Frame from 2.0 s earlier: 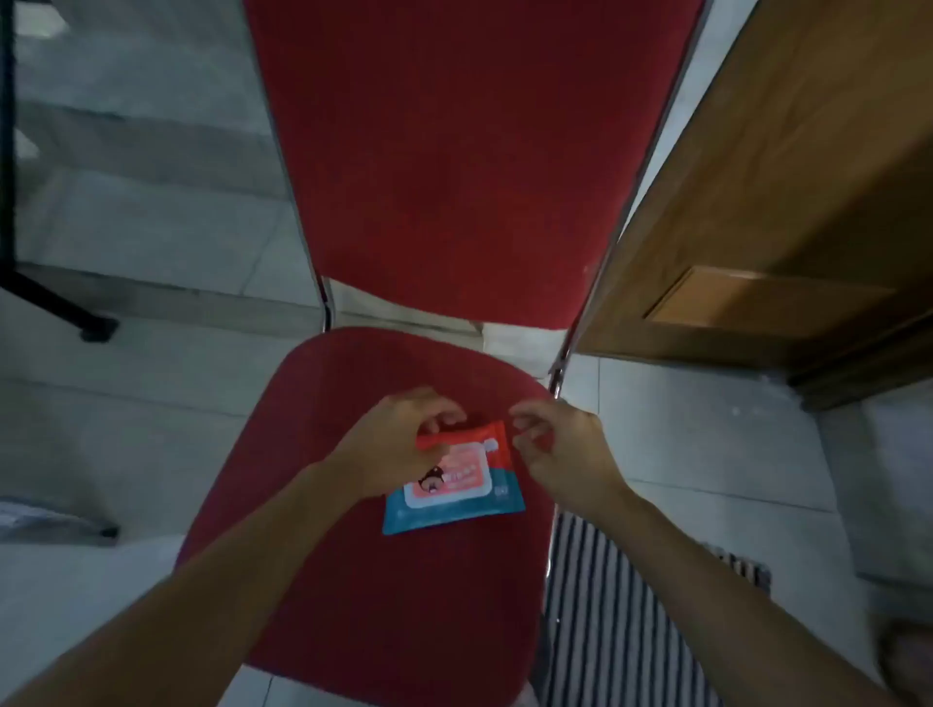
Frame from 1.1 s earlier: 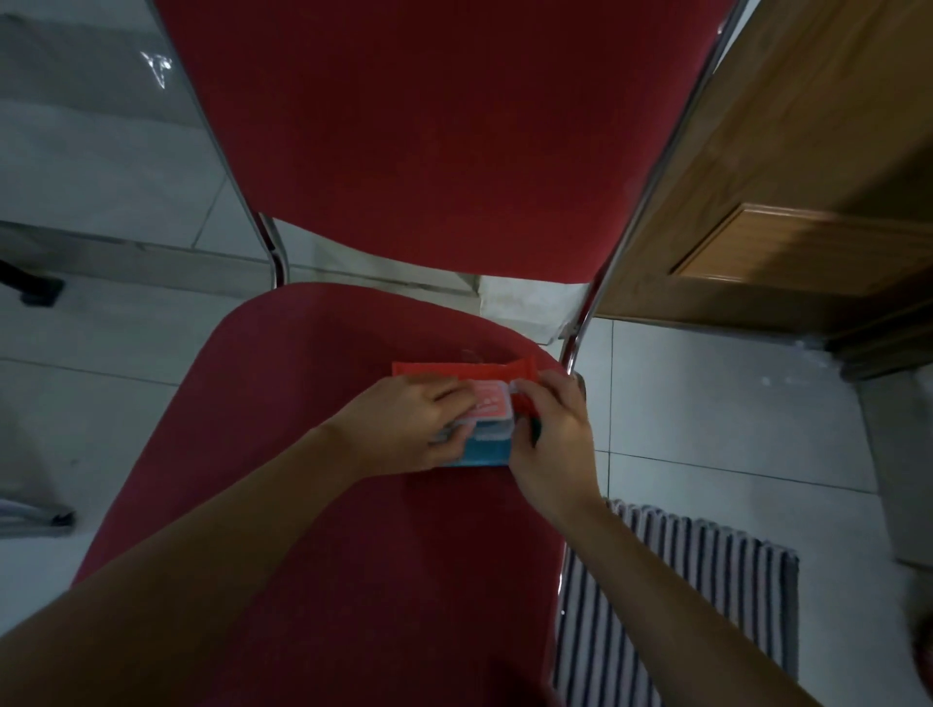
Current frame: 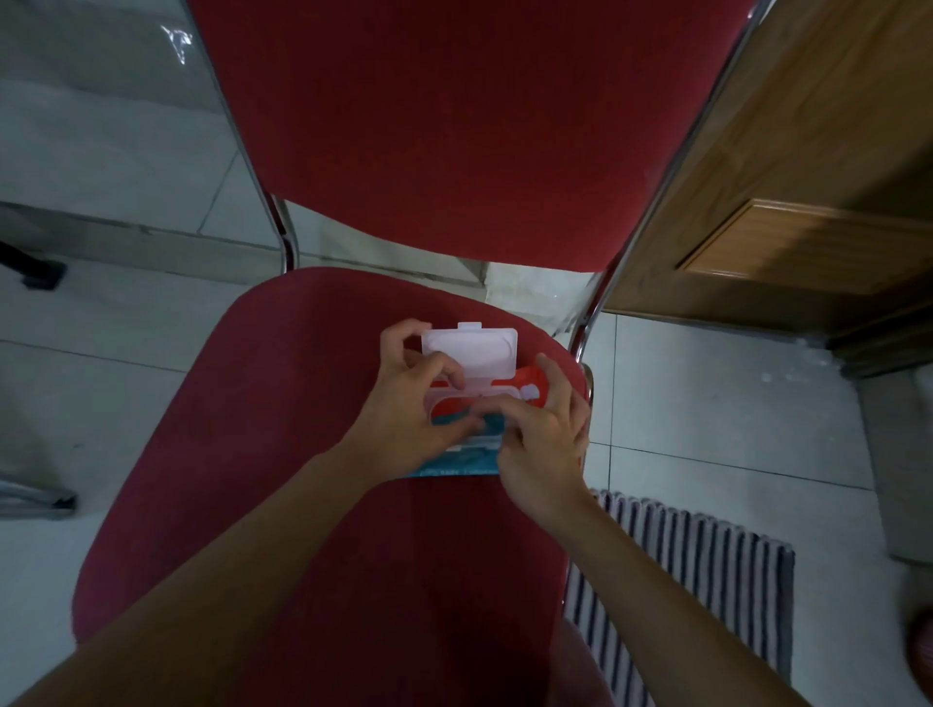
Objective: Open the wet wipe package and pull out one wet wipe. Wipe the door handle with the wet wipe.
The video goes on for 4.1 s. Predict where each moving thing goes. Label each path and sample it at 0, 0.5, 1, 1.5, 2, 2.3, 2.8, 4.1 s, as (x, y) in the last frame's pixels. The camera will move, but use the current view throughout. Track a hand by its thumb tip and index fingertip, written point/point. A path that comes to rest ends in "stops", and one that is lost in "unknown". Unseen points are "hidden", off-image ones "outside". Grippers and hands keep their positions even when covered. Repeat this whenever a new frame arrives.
red and blue wet wipe package: (471, 423) (462, 429) (470, 432) (470, 430) (476, 431) (474, 444) (474, 444) hidden
white wet wipe: hidden hidden (470, 409) (488, 404) (481, 362) (490, 334) hidden hidden
left hand: (482, 423)/(464, 384) (403, 414)/(430, 380) (455, 418)/(448, 370) (458, 424)/(449, 369) (459, 420)/(454, 372) (456, 380)/(448, 409) unknown
right hand: (512, 427)/(470, 408) (463, 414)/(465, 409) (478, 377)/(465, 389) (527, 371)/(519, 375) (547, 321)/(536, 328) (563, 305)/(555, 299) unknown

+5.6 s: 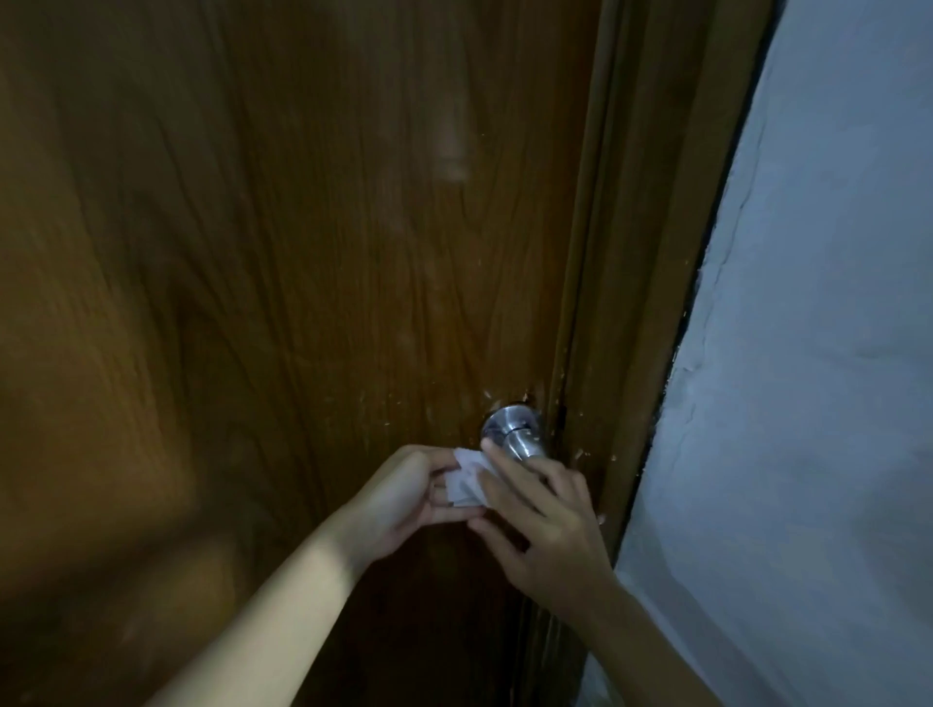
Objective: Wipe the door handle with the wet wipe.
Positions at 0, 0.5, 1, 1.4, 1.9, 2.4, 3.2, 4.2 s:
white wet wipe: (468, 478) (564, 439) (545, 450) (552, 466) (536, 443) (542, 495) (564, 474) (540, 467)
left hand: (459, 458)/(493, 463) (487, 445)/(500, 433) (535, 462)/(517, 408) (535, 462)/(519, 407) (533, 465)/(526, 406) (532, 467)/(524, 406) (536, 472)/(527, 409) (549, 473)/(553, 442)
right hand: (474, 513)/(475, 462) (588, 458)/(576, 421) (559, 478)/(539, 436) (552, 481)/(549, 433) (543, 470)/(542, 426) (538, 498)/(519, 474) (576, 488)/(564, 443) (532, 464)/(545, 438)

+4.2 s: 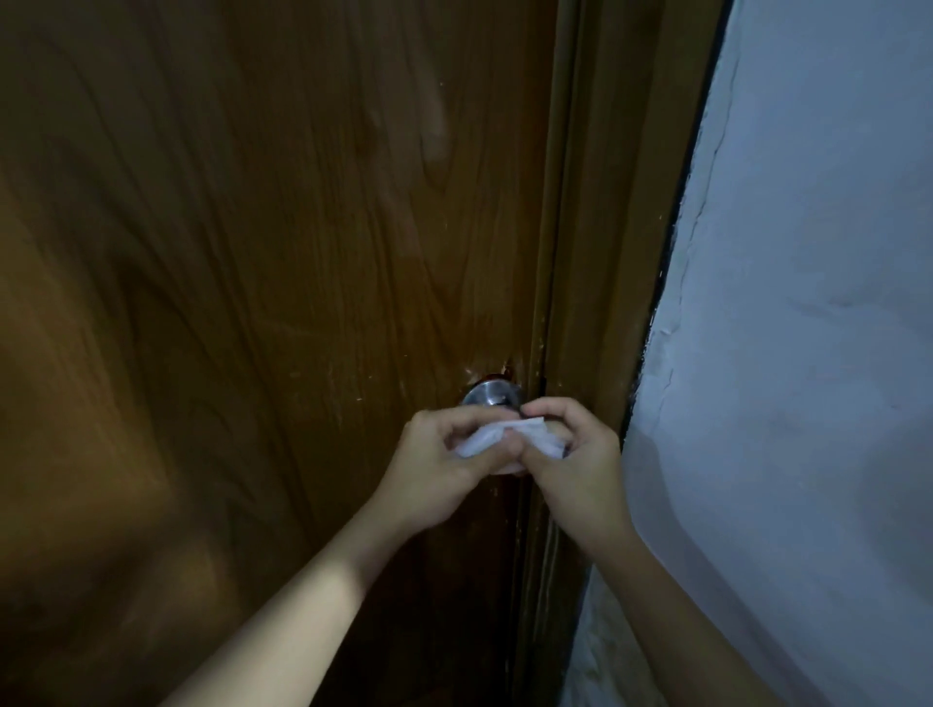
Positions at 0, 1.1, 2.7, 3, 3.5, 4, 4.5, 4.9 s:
white wet wipe: (510, 437) (511, 419) (492, 455) (493, 448) (508, 417) (519, 440) (519, 446) (507, 467)
left hand: (519, 442)/(524, 411) (481, 477)/(521, 431) (471, 451)/(481, 442) (478, 427)/(488, 396) (470, 505)/(517, 447) (450, 511)/(492, 477) (455, 510)/(502, 480) (509, 499)/(527, 473)
right hand: (503, 435)/(516, 408) (527, 445)/(513, 407) (521, 442)/(516, 405) (522, 446)/(512, 414) (526, 439)/(510, 413) (527, 456)/(523, 405) (527, 449)/(524, 402) (523, 469)/(512, 466)

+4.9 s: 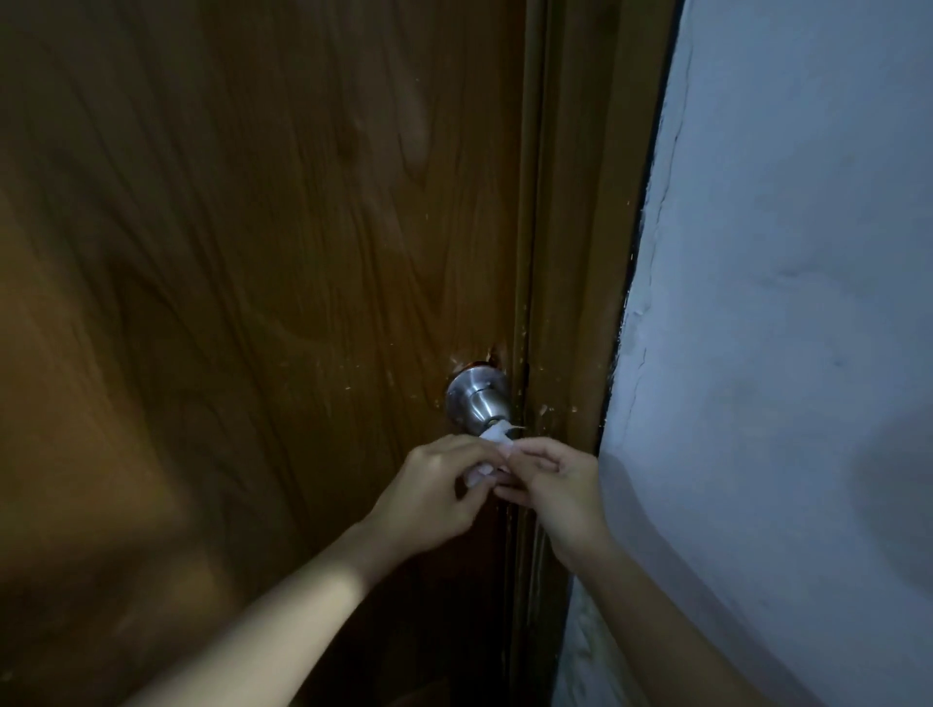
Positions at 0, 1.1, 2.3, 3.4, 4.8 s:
white wet wipe: (493, 448) (505, 438) (507, 371) (470, 390) (451, 394)
left hand: (495, 478)/(512, 453) (467, 432)/(488, 389) (439, 425)/(449, 393) (479, 410)/(446, 355) (465, 399)/(463, 398)
right hand: (508, 450)/(497, 447) (502, 439)/(493, 454) (513, 369)/(514, 338) (478, 392)/(482, 377) (470, 400)/(476, 407)

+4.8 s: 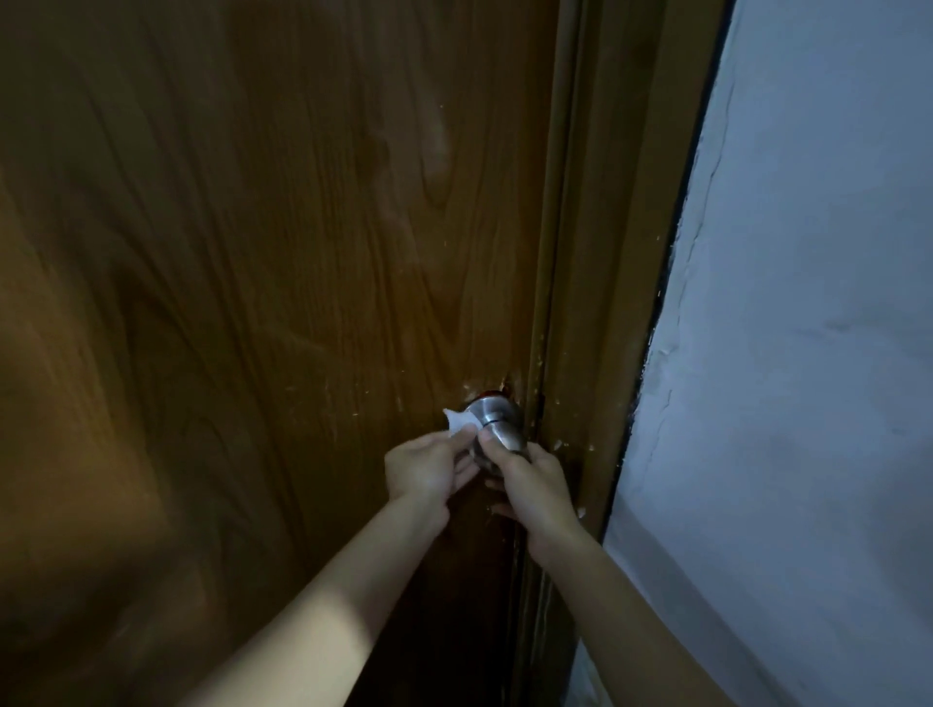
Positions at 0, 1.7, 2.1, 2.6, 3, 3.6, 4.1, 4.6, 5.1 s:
white wet wipe: (462, 424) (514, 399) (484, 410) (508, 407) (461, 427) (478, 416) (485, 411) (482, 465) (502, 442)
left hand: (476, 430)/(474, 429) (464, 444)/(510, 415) (428, 464)/(488, 421) (452, 439)/(509, 414) (409, 520)/(454, 448) (434, 494)/(480, 420) (451, 453)/(478, 433) (478, 472)/(488, 446) (504, 436)/(470, 395)
right hand: (481, 433)/(487, 438) (471, 457)/(505, 421) (470, 462)/(502, 428) (476, 465)/(507, 432) (475, 461)/(507, 431) (475, 460)/(503, 433) (474, 464)/(502, 434) (489, 476)/(494, 448) (523, 454)/(514, 425)

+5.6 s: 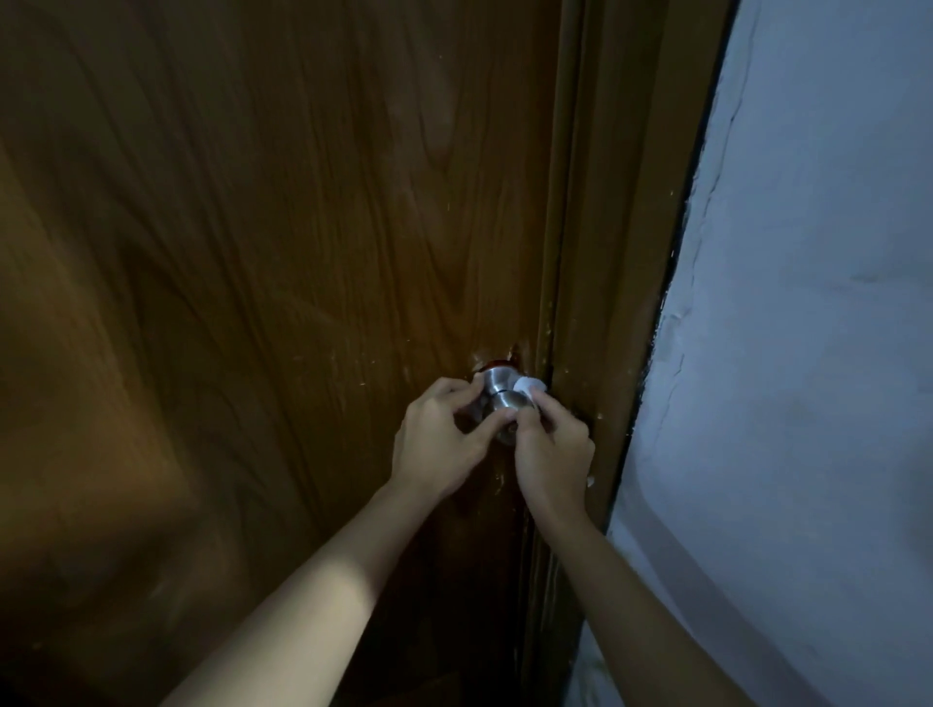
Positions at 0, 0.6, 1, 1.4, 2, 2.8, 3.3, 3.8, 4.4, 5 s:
white wet wipe: (529, 388) (486, 429) (535, 420) (544, 413) (514, 442) (543, 440) (523, 395) (516, 400) (513, 421) (493, 427)
left hand: (509, 405)/(480, 363) (468, 418)/(464, 377) (493, 434)/(488, 388) (485, 420)/(495, 379) (498, 426)/(504, 387) (509, 439)/(514, 391) (497, 396)/(500, 389) (475, 397)/(474, 359) (508, 420)/(506, 389) (470, 438)/(473, 392)
right hand: (523, 407)/(529, 381) (497, 461)/(477, 423) (516, 428)/(531, 391) (534, 411)/(539, 390) (517, 463)/(505, 441) (546, 440)/(541, 439) (550, 399)/(546, 385) (572, 376)/(573, 370) (534, 437)/(533, 412) (483, 407)/(512, 375)

